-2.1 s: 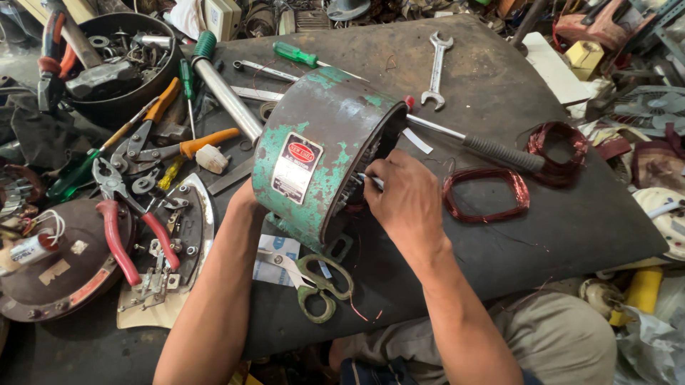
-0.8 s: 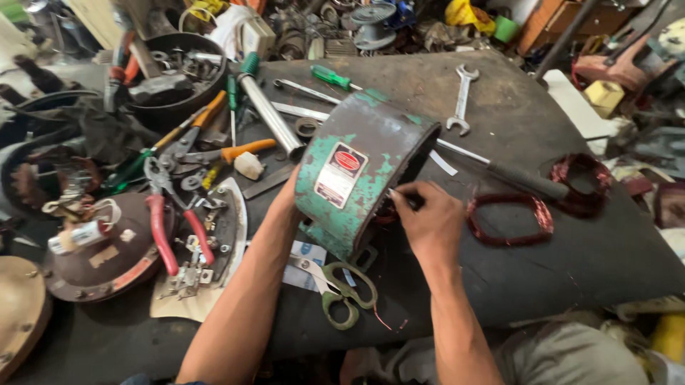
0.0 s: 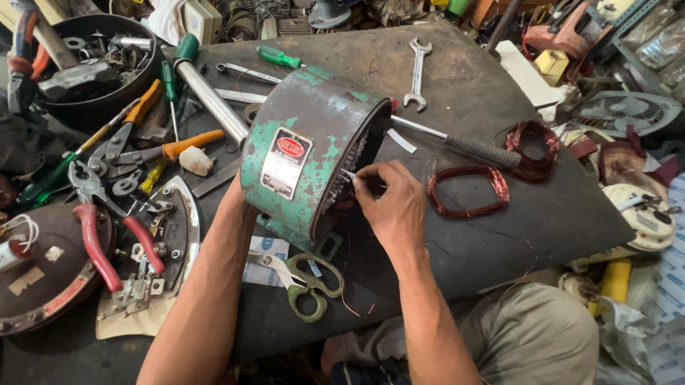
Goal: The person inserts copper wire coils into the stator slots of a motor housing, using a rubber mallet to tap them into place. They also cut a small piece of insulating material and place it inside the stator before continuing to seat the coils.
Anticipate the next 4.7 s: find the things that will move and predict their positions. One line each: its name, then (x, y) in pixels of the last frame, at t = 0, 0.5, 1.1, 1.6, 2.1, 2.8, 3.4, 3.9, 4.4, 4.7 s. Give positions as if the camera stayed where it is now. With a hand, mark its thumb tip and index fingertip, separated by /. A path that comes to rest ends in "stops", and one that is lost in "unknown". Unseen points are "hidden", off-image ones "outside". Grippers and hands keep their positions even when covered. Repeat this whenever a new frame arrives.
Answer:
right hand: (355, 178)/(361, 174) (353, 179)/(360, 175) (360, 190)/(366, 184) (367, 191)/(370, 181) (363, 187)/(367, 181) (354, 183)/(361, 179) (351, 179)/(359, 176) (352, 178)/(359, 175) (353, 180)/(359, 175) (356, 182)/(362, 178)

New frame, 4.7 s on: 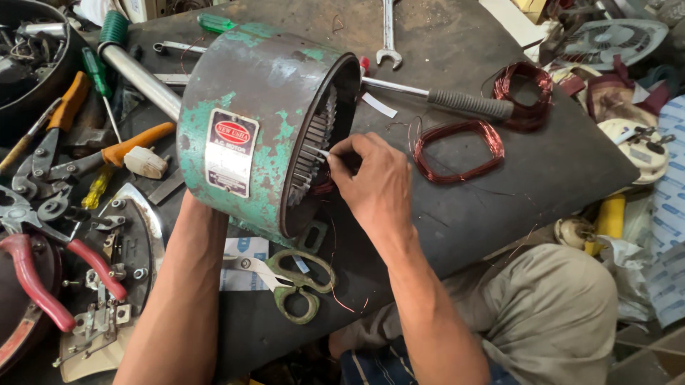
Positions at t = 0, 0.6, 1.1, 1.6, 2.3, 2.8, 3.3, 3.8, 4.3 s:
green motor stator housing: (269, 133) (258, 134) (264, 135) (273, 137) (283, 145) (284, 144) (279, 135) (293, 127) (305, 124)
left hand: (223, 122)/(233, 122) (210, 126)/(220, 125) (216, 128)/(226, 126) (222, 132)/(233, 129) (232, 144)/(240, 141) (229, 137)/(237, 132) (194, 83)/(212, 75) (182, 101)/(189, 87) (150, 62)/(182, 56)
right hand: (331, 157)/(337, 151) (329, 153)/(333, 147) (343, 152)/(340, 142) (350, 176)/(333, 153) (344, 162)/(334, 147) (354, 160)/(332, 144) (385, 110)/(381, 94) (383, 11)/(308, 35) (381, 48)/(335, 52)

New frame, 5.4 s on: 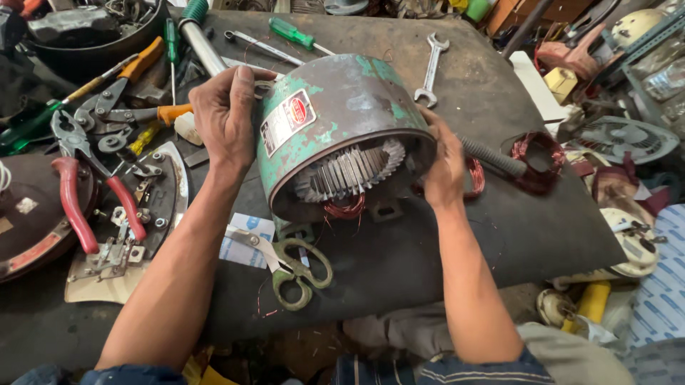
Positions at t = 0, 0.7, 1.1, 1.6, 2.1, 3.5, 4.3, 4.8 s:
left hand: (244, 65)/(269, 75) (246, 66)/(271, 79) (247, 68)/(274, 79) (248, 67)/(274, 78) (249, 71)/(274, 80) (242, 70)/(251, 57) (357, 236)/(354, 186) (353, 224)/(366, 142)
right hand: (435, 129)/(416, 110) (336, 222)/(346, 206) (338, 223)/(347, 205) (342, 220)/(347, 208) (343, 214)/(348, 202) (346, 220)/(354, 203) (352, 223)/(357, 200) (365, 203)/(359, 191)

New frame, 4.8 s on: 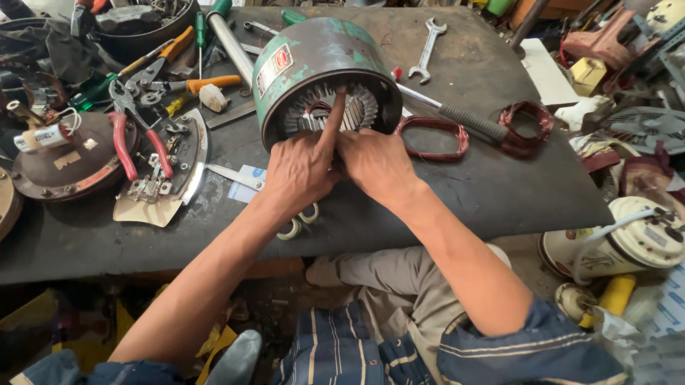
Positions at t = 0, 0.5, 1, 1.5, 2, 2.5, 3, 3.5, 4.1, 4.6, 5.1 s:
left hand: (335, 171)/(335, 89) (334, 169)/(334, 90) (335, 174)/(320, 92) (323, 168)/(321, 91) (332, 170)/(323, 93) (334, 176)/(325, 98) (343, 177)/(315, 104) (346, 172)/(318, 102) (333, 176)/(304, 106) (330, 167)/(306, 102) (291, 182)/(223, 135)
right hand: (346, 153)/(341, 142) (347, 154)/(343, 142) (338, 158)/(337, 151) (342, 157)/(336, 149) (343, 156)/(334, 142) (335, 162)/(336, 144) (335, 162)/(345, 152) (346, 148)/(343, 149) (334, 149)/(335, 147) (335, 154)/(335, 147) (314, 161)/(323, 152)

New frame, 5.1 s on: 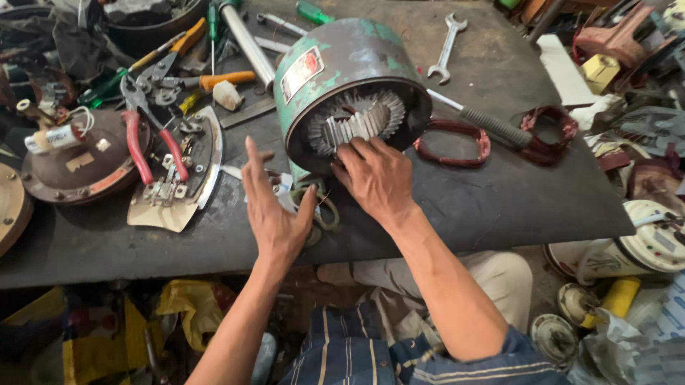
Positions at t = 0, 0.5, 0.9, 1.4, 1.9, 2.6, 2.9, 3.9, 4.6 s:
left hand: (311, 189)/(245, 141) (317, 159)/(264, 72) (310, 164)/(264, 78) (310, 161)/(262, 78) (310, 161)/(262, 79) (310, 161)/(263, 78) (309, 160)/(262, 77) (306, 161)/(246, 74) (343, 182)/(344, 143)
right hand: (336, 168)/(347, 159) (335, 180)/(340, 172) (332, 174)/(337, 170) (335, 177)/(337, 168) (339, 180)/(332, 171) (336, 171)/(331, 162) (344, 177)/(333, 162) (348, 175)/(354, 160) (357, 173)/(361, 157)

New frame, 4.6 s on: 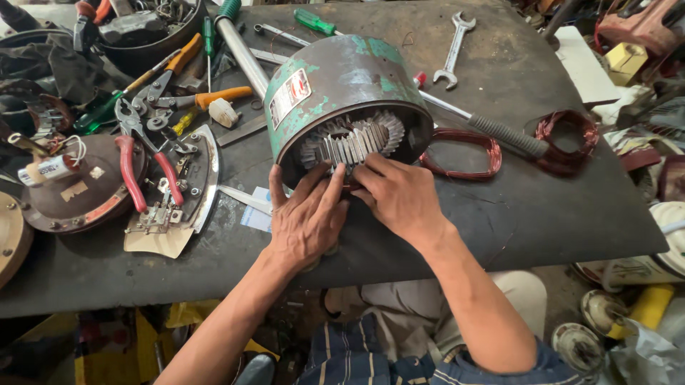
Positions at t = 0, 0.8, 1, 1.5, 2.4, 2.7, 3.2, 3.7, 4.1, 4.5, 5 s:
left hand: (342, 201)/(341, 163) (344, 190)/(362, 150) (347, 187)/(359, 144) (346, 192)/(366, 143) (343, 189)/(263, 140) (350, 185)/(265, 136) (347, 183)/(304, 140) (344, 185)/(303, 146) (343, 179)/(305, 140) (347, 183)/(301, 140) (348, 185)/(304, 141)
right hand: (356, 193)/(360, 176) (369, 184)/(362, 167) (363, 184)/(364, 169) (369, 185)/(363, 164) (360, 186)/(357, 175) (359, 187)/(356, 175) (359, 186)/(364, 177) (358, 190)/(360, 179) (360, 186)/(357, 173) (373, 202)/(361, 172) (364, 215)/(361, 177)

